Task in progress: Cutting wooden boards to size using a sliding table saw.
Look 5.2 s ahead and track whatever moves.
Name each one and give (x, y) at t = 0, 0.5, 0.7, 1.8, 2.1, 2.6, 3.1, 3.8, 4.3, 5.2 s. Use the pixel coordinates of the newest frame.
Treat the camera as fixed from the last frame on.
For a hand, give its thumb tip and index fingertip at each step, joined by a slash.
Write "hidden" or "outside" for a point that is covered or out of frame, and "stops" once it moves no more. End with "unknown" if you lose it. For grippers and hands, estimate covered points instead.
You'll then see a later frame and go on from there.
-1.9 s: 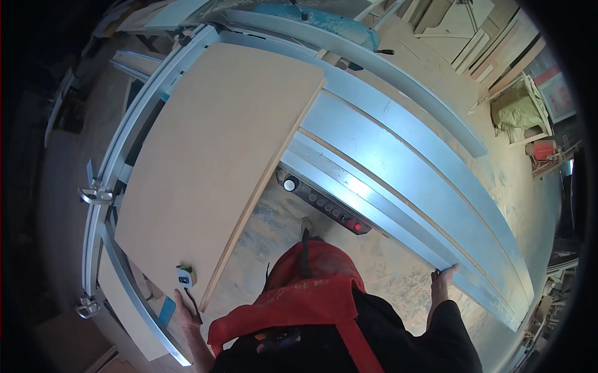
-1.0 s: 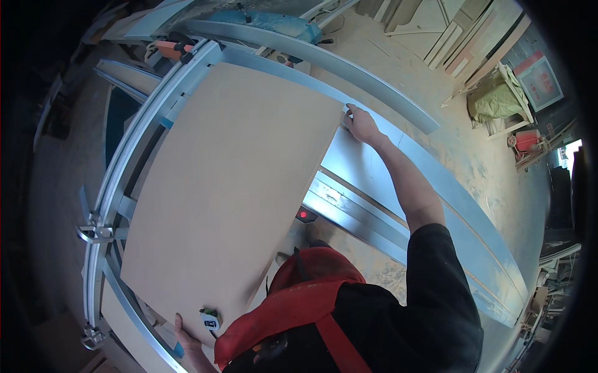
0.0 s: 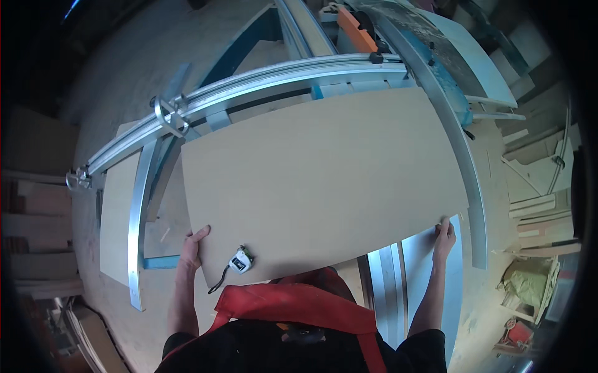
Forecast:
large tan wooden board: (322, 182) (302, 174) (299, 169) (329, 158) (341, 142) (349, 133) (341, 118) (338, 101) (340, 136) (337, 92)
saw sliding carriage with aluminium crosscut fence: (257, 82) (257, 82) (257, 82) (249, 97) (254, 93) (247, 90) (246, 81) (249, 69) (253, 78) (247, 58)
left hand: (207, 228)/(207, 224) (205, 201)/(205, 195) (202, 198)/(203, 191) (302, 88)/(295, 62) (325, 89)/(315, 62) (332, 82)/(320, 58) (323, 73)/(313, 51) (319, 57)/(311, 38) (332, 72)/(322, 50) (320, 51)/(312, 32)
right hand: (444, 217)/(439, 221) (431, 209)/(430, 212) (428, 204)/(426, 207) (378, 223)/(376, 187) (374, 223)/(370, 189) (371, 216)/(365, 181) (364, 194)/(357, 161) (363, 167)/(355, 136) unknown

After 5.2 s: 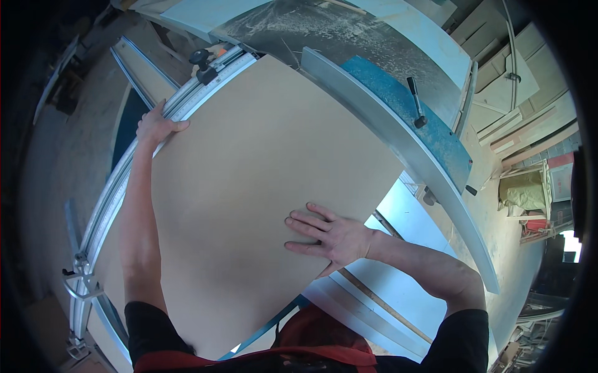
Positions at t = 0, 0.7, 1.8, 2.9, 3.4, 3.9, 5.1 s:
large tan wooden board: (238, 196) (232, 161) (206, 128) (171, 102) (162, 90) (100, 92) (81, 94)
tape measure with black strap: (93, 226) (93, 226) (93, 226) (93, 226) (93, 226) (93, 226) (65, 194)
saw sliding carriage with aluminium crosscut fence: (123, 168) (116, 154) (108, 130) (107, 107) (101, 100) (39, 96) (39, 96)
left hand: (185, 125)/(162, 101) (170, 112)/(152, 91) (151, 92)/(139, 75) (137, 73)/(129, 61) (133, 63)/(125, 54) (86, 106)/(80, 92) (43, 168)/(50, 168)
right hand: (319, 280)/(290, 244) (294, 260)/(263, 219) (240, 211)/(216, 171) (185, 150)/(171, 121) (172, 123)/(159, 99) (134, 102)/(131, 83) (165, 15)/(177, 15)

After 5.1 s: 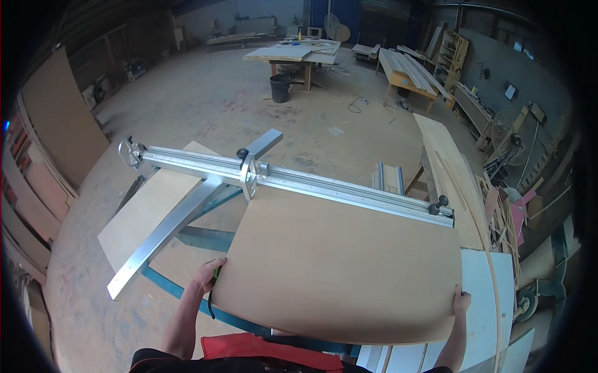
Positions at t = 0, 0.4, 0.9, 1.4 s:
large tan wooden board: (346, 266) (341, 263) (297, 294) (283, 294)
tape measure with black strap: (216, 272) (216, 303) hidden hidden
left hand: (226, 260)/(232, 262) (233, 271)/(235, 275) (182, 305)/(186, 305) (189, 310)/(197, 311)
right hand: (456, 288)/(458, 297) (461, 270)/(461, 281) (428, 277)/(436, 284) (426, 244)/(413, 248)

